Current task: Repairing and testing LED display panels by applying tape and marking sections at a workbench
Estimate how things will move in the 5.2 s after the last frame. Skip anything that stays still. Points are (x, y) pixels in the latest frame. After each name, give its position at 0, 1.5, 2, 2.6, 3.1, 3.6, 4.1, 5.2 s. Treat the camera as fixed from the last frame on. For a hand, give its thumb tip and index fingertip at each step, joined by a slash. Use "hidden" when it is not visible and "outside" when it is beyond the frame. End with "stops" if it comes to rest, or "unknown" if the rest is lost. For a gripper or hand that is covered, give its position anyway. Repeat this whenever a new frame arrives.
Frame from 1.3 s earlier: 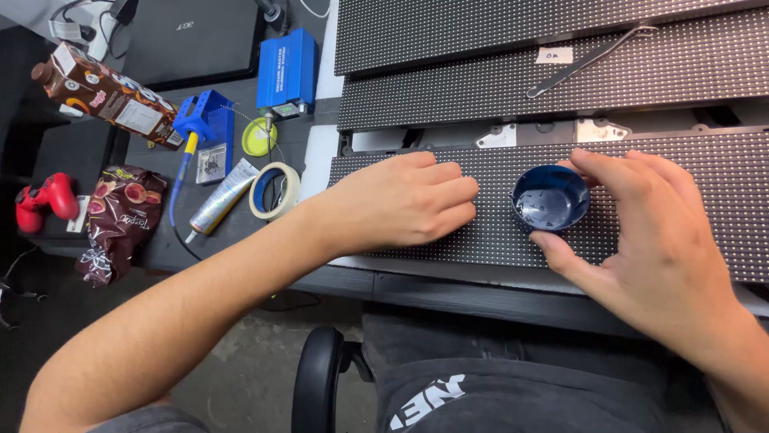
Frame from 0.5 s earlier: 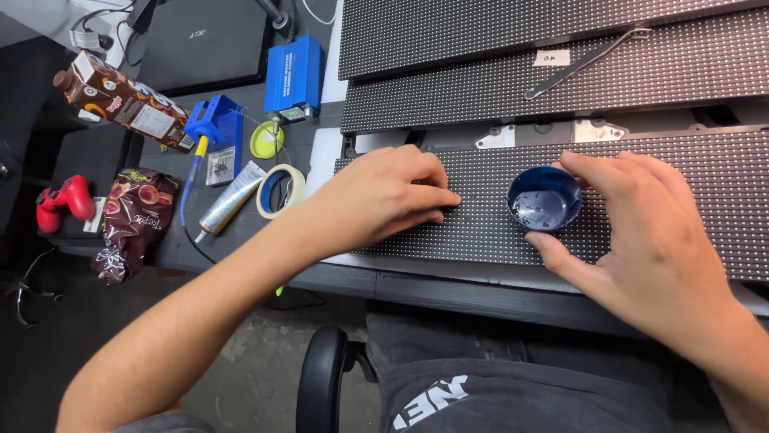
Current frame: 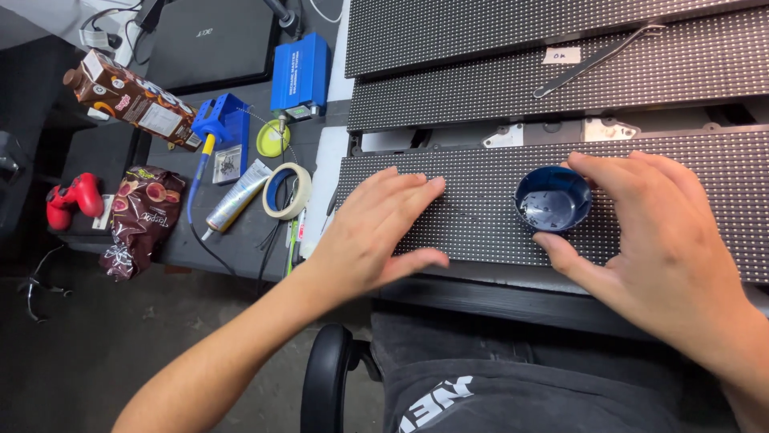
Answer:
small blue plastic cup: (553, 200) (556, 204) (552, 202) (557, 205) (558, 205) (562, 214) (558, 206) (565, 217)
left hand: (451, 266)/(439, 185) (462, 198)/(513, 214) (492, 198)/(579, 143) (465, 183)/(488, 184) (464, 206)/(509, 227) (543, 238)/(594, 176) (446, 215)/(464, 201) (552, 227)/(574, 185)

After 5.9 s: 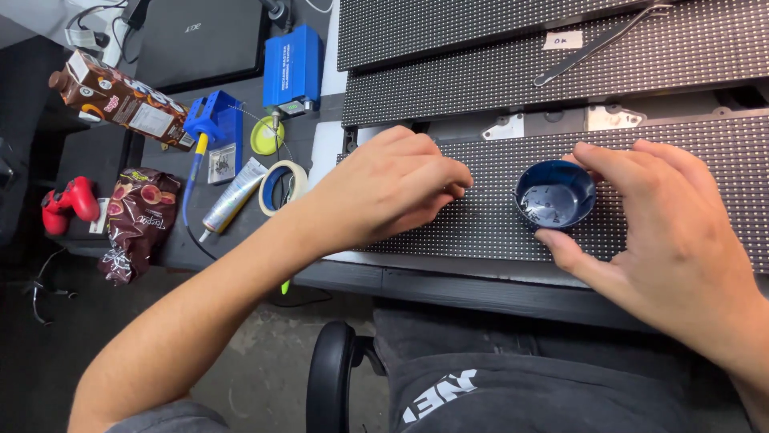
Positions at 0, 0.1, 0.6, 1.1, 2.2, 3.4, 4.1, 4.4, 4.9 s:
small blue plastic cup: (555, 194) (553, 194) (558, 196) (558, 194) (559, 195) (554, 196) (564, 179) stops
left hand: (449, 193)/(459, 185) (447, 207)/(461, 193) (482, 204)/(502, 205) (467, 194)/(479, 196) (475, 193)/(466, 202) (489, 176)/(501, 184) (448, 235)/(459, 223) (460, 221)/(468, 212) (467, 198)/(468, 205)
right hand: (547, 240)/(589, 154) (546, 238)/(588, 151) (549, 236)/(590, 154) (550, 238)/(590, 152) (552, 236)/(589, 153) (548, 237)/(585, 154) (553, 211)/(596, 138) (553, 213)/(597, 140) (554, 219)/(598, 143)

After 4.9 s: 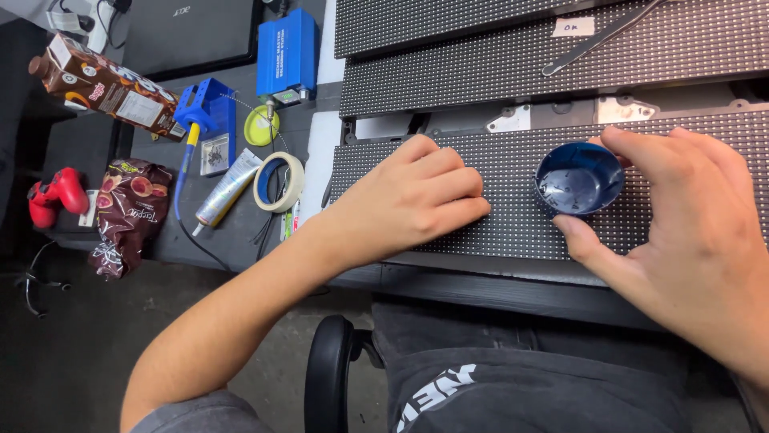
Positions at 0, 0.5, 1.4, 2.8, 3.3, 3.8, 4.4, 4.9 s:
small blue plastic cup: (579, 179) (581, 180) (595, 195) (599, 199) (578, 186) stops
left hand: (476, 195)/(477, 202) (491, 193)/(476, 192) (596, 177)/(572, 158) (602, 185)/(574, 173) (487, 217)/(485, 206) (481, 210)/(467, 210) (498, 185)/(501, 182) (487, 189)/(475, 192)

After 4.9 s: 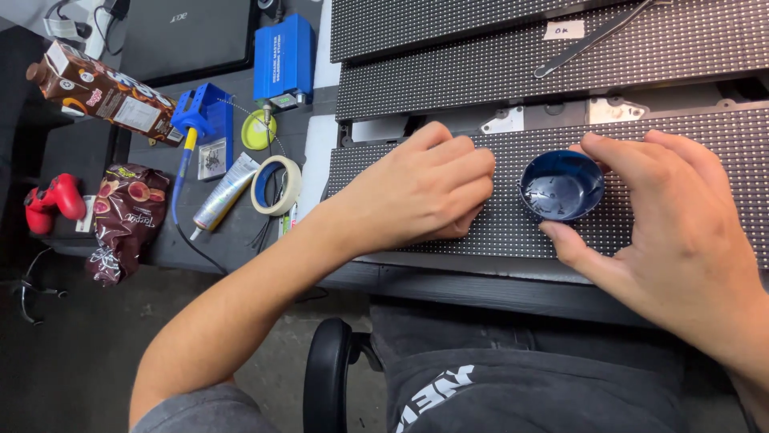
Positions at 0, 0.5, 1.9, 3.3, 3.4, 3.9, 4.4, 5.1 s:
left hand: (478, 189)/(466, 191) (539, 181)/(563, 170) (543, 163)/(547, 164) (442, 181)/(433, 185) (452, 174)/(449, 174) (512, 187)/(537, 172) (438, 196)/(446, 187) (512, 192)/(516, 173)

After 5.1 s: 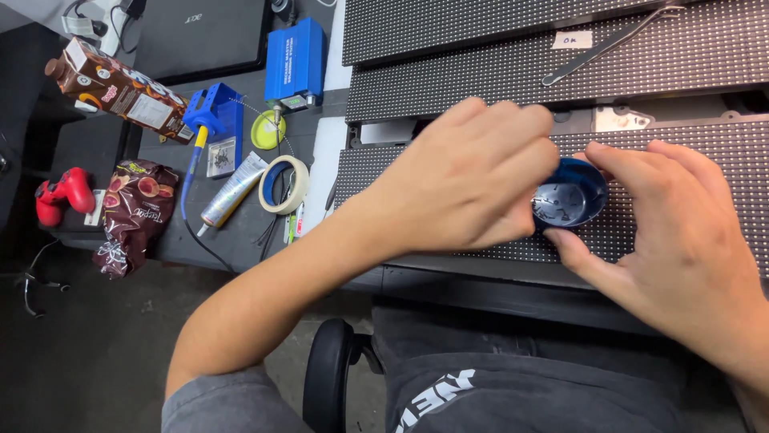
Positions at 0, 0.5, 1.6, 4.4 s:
small blue plastic cup: (568, 192) (573, 189) (604, 196) hidden
left hand: (522, 191)/(526, 172) (493, 202)/(502, 195) (480, 212)/(486, 205) (568, 360)/(561, 322)
right hand: (560, 232)/(601, 152) (559, 230)/(609, 148) (598, 243)/(643, 140) outside/(765, 364)

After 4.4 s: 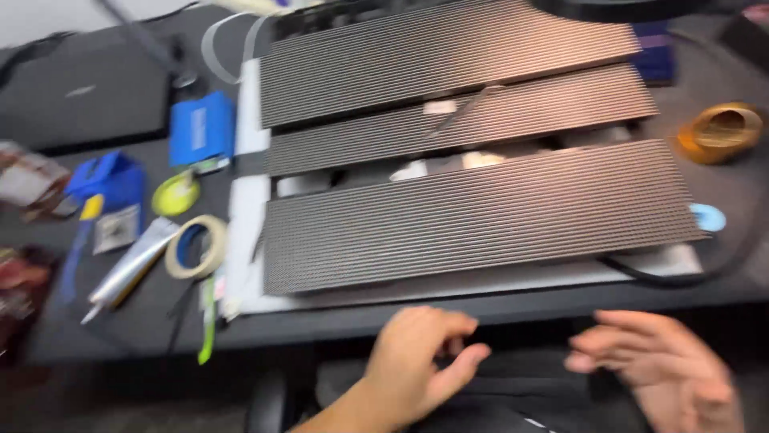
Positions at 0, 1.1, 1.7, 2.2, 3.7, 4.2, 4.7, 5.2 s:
long LED display panel: (481, 216) (450, 210) (470, 211) (474, 209) (450, 215) (450, 215) (466, 227) (451, 224)
left hand: (484, 348)/(472, 319) (449, 333)/(476, 305) (437, 340)/(476, 288) (471, 337)/(469, 299) (464, 337)/(459, 327) (499, 429)/(485, 417) (401, 301)/(400, 192) (395, 293)/(405, 191)
right hand: (710, 385)/(607, 320) (560, 254)/(463, 256) (575, 254)/(486, 184) (571, 252)/(538, 254) (549, 309)/(493, 280) (456, 345)/(454, 342) (640, 156)/(605, 140) (595, 280)/(570, 175)

